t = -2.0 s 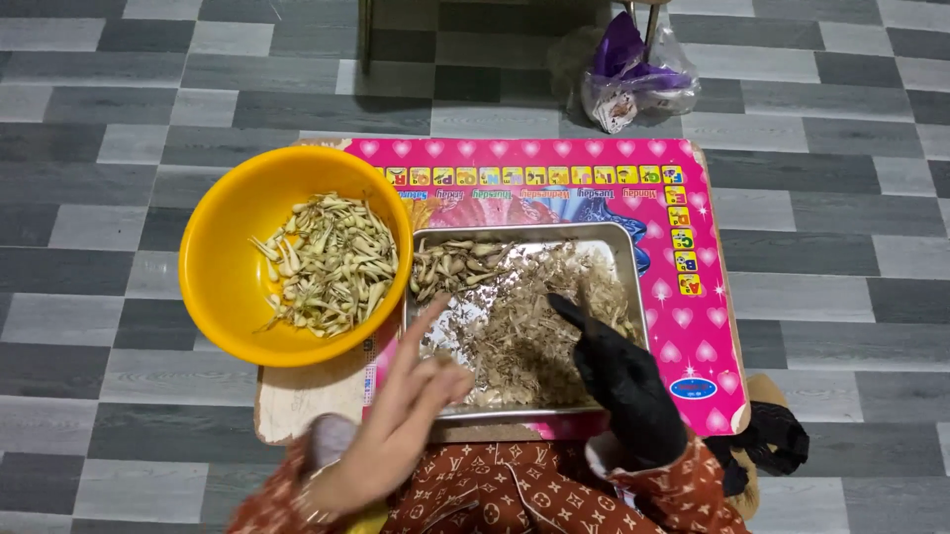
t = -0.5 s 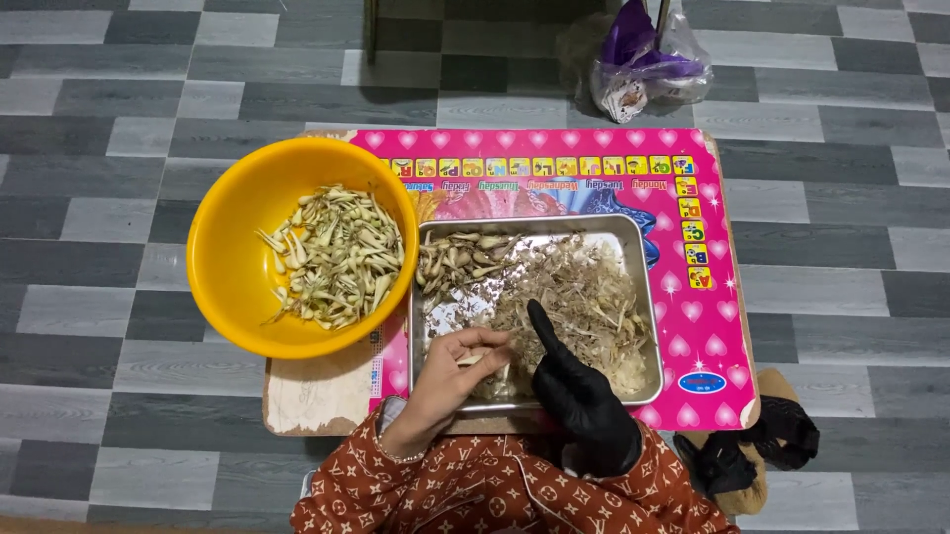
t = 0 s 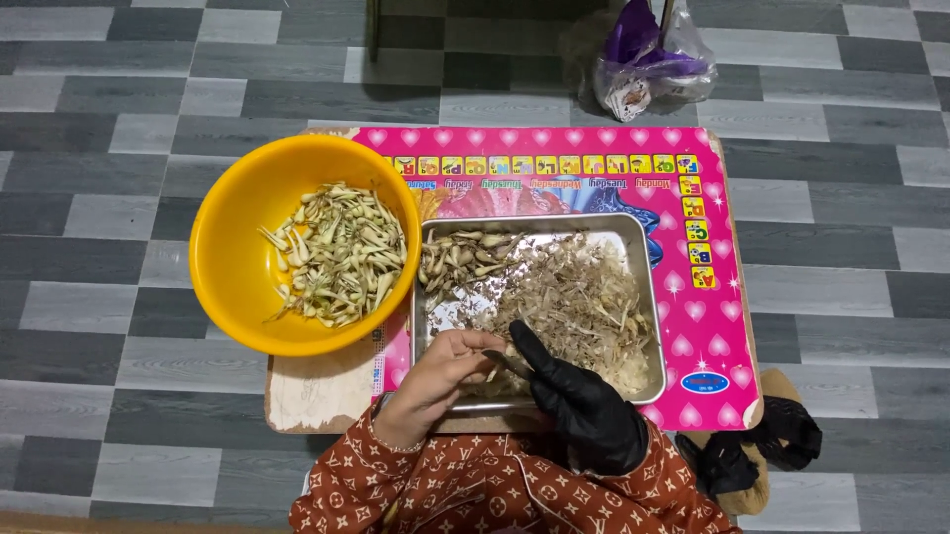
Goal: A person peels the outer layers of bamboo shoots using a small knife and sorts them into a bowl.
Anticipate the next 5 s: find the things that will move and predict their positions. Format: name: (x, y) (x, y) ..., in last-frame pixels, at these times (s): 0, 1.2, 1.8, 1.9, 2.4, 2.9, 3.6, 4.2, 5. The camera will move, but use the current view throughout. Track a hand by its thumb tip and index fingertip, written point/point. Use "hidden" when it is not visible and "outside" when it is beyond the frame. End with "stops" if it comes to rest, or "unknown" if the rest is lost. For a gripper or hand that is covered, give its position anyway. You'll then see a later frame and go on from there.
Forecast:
small knife with yellow handle: (527, 374) (552, 355) (538, 356) (542, 356) (529, 364) (520, 355) (523, 359) (526, 363) (538, 357)
left hand: (506, 358)/(514, 349) (499, 347)/(508, 327) (503, 350)/(506, 334) (504, 350)/(510, 335) (501, 357)/(505, 349) (497, 356)/(483, 376) (499, 356)/(501, 343) (500, 356)/(498, 340) (503, 349)/(505, 334)
right hand: (537, 388)/(521, 333) (545, 363)/(535, 303) (539, 368)/(518, 323) (541, 359)/(518, 319) (527, 385)/(531, 308) (530, 375)/(517, 335) (522, 394)/(525, 324) (531, 378)/(527, 317) (535, 374)/(526, 316)

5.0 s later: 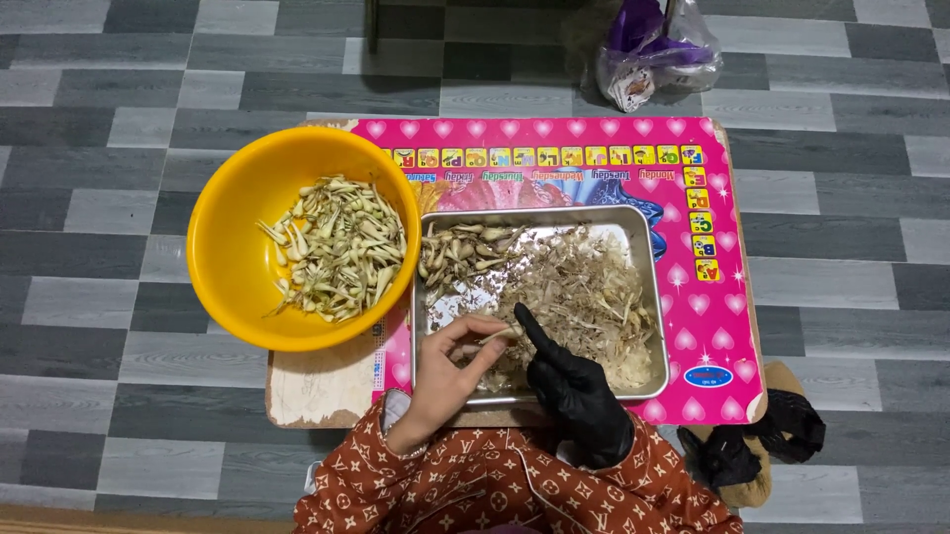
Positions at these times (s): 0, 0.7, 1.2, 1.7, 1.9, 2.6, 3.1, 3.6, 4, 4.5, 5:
small knife with yellow handle: (537, 353) (536, 351) (535, 346) (520, 329) (535, 342) (531, 340) (538, 340) (532, 343) (516, 324) (526, 301) (530, 281)
slender pale bamboo shoot: (494, 337) (500, 343) (511, 334) (508, 331) (512, 333) (503, 336) (509, 331) (511, 332) (504, 324) (516, 308) (517, 290)
left hand: (502, 345)/(505, 329) (507, 351)/(508, 340) (495, 347)/(509, 337) (495, 348)/(513, 336) (501, 344)/(515, 339) (504, 341)/(509, 334) (500, 340)/(510, 342) (496, 339)/(507, 342) (488, 339)/(501, 335) (506, 319)/(514, 315) (519, 295)/(519, 295)
right hand: (535, 370)/(526, 311) (537, 367)/(517, 325) (536, 357)/(520, 314) (518, 354)/(510, 319) (539, 351)/(523, 314) (536, 353)/(518, 314) (543, 348)/(521, 300) (534, 354)/(516, 319) (519, 342)/(503, 318) (519, 330)/(511, 302) (524, 296)/(516, 275)

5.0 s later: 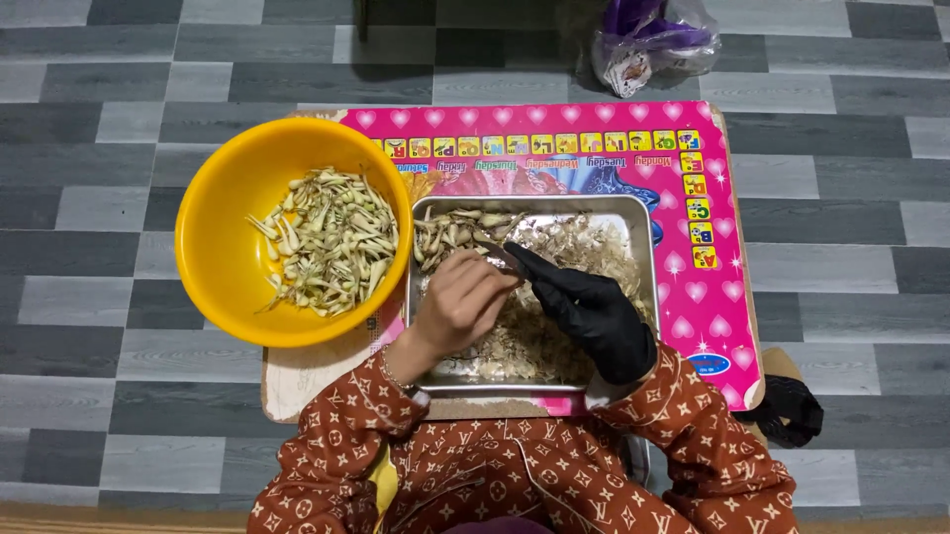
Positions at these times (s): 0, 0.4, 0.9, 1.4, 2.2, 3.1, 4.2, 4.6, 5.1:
small knife with yellow handle: (522, 271) (519, 286) (537, 297) (525, 309) (528, 323) (513, 300) (508, 306) (521, 310) (530, 271)
slender pale bamboo shoot: (511, 280) (512, 296) (500, 287) (497, 303) (497, 302) (498, 302) (483, 299) (499, 304) (505, 317)
left hand: (513, 285)/(513, 285) (514, 297)/(514, 300) (498, 296)/(496, 286) (504, 314)/(504, 298) (501, 307)/(501, 304) (495, 317)/(502, 314) (488, 308)/(479, 277) (503, 318)/(499, 306) (506, 320)/(501, 322)
right hand: (516, 287)/(508, 266) (525, 305)/(528, 291) (529, 303)/(509, 269) (521, 315)/(504, 274) (527, 324)/(511, 278) (517, 316)/(505, 288) (514, 337)/(503, 288) (525, 320)/(508, 297) (536, 321)/(533, 296)

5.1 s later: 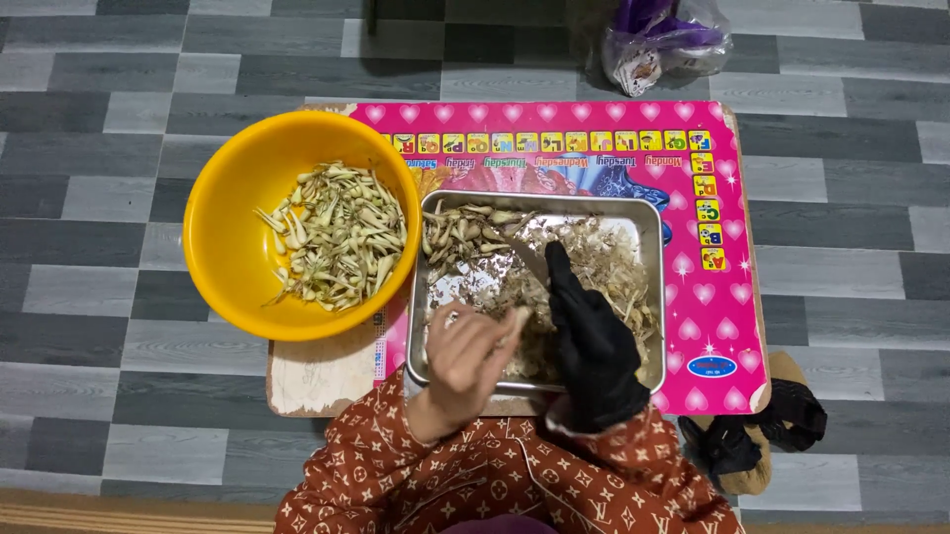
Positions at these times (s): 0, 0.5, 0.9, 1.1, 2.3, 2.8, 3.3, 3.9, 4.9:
small knife with yellow handle: (540, 271) (516, 317) (516, 299) (516, 297) (541, 327) (523, 361) (530, 361) (543, 344) (535, 325)
slender pale bamboo shoot: (514, 317) (491, 312) (503, 310) (505, 310) hidden hidden hidden hidden hidden
left hand: (515, 320)/(510, 322) (500, 318)/(508, 310) (506, 317)/(507, 313) (508, 318)/(508, 313) (395, 315)/(384, 299) (406, 383)/(398, 365) (438, 362)/(444, 358) (440, 349)/(455, 347) (503, 315)/(505, 299)
right hand: (546, 322)/(543, 296) (530, 337)/(530, 282) (519, 325)/(514, 290) (530, 332)/(522, 305) (532, 370)/(541, 272) (521, 375)/(523, 290) (523, 390)/(515, 321) (534, 372)/(528, 302) (534, 333)/(521, 307)

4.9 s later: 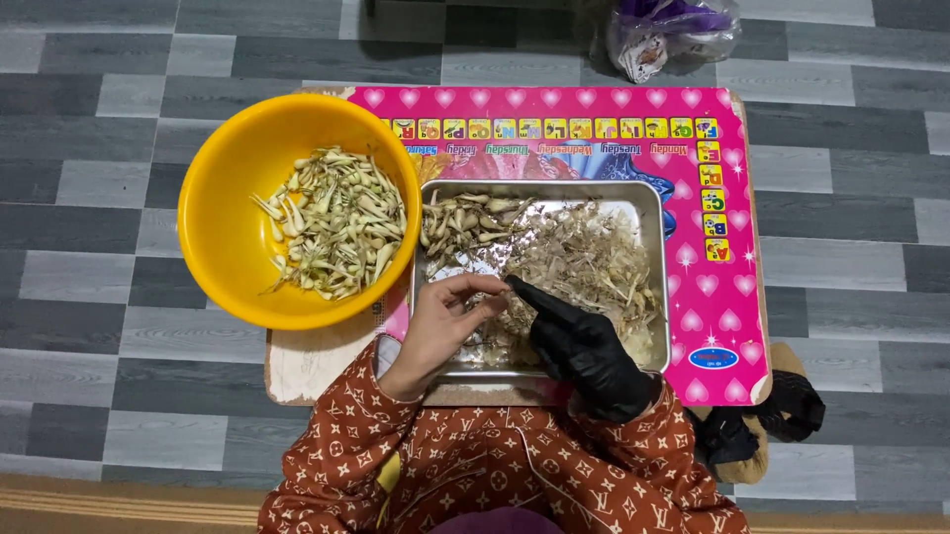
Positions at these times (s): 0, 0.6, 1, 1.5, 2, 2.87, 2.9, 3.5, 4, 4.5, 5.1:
small knife with yellow handle: (537, 316) (524, 311) (517, 302) (518, 316) (515, 314) (513, 316) (513, 316) (515, 309) (532, 306) (514, 308) (534, 304)
right hand: (537, 325)/(523, 298) (537, 336)/(517, 305) (534, 322)/(517, 297) (520, 334)/(510, 297) (509, 343)/(505, 313) (518, 338)/(507, 310) (517, 338)/(507, 310) (512, 336)/(508, 314) (536, 322)/(517, 291) (524, 338)/(505, 302) (550, 317)/(523, 285)

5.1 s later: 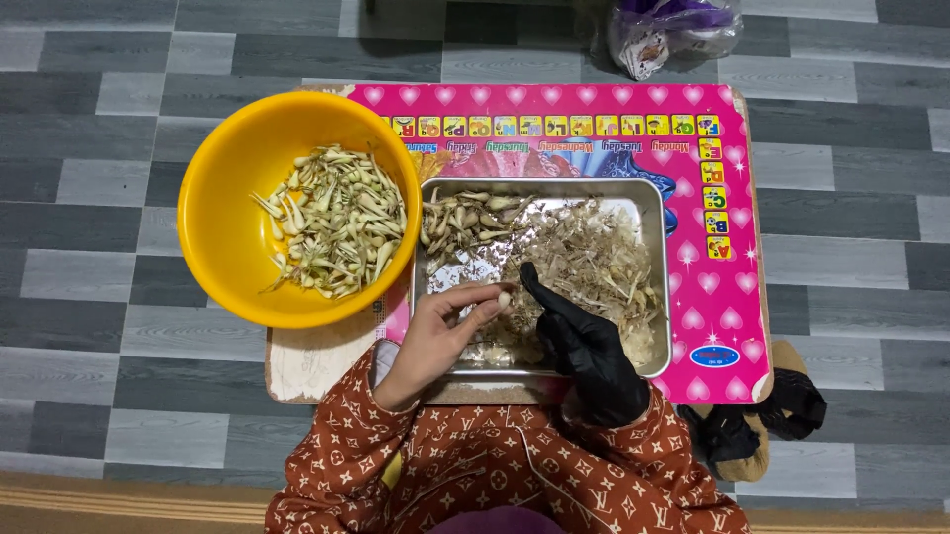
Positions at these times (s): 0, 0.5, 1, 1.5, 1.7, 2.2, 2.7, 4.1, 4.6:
small knife with yellow handle: (534, 304) (522, 310) (510, 311) (527, 300) (528, 306) (525, 307) (527, 309) (516, 315) (511, 312)
left hand: (493, 302)/(504, 290) (497, 311)/(512, 305) (500, 323)/(508, 311) (499, 308)/(492, 282) (492, 297)/(485, 277) (496, 303)/(476, 290) (501, 314)/(496, 305) (495, 314)/(503, 304) (493, 316)/(501, 313)
right hand: (550, 317)/(523, 285) (536, 334)/(517, 305) (520, 346)/(508, 309) (541, 322)/(518, 290) (546, 325)/(522, 289) (543, 328)/(512, 291) (545, 325)/(514, 298) (531, 335)/(506, 305) (526, 346)/(509, 318)

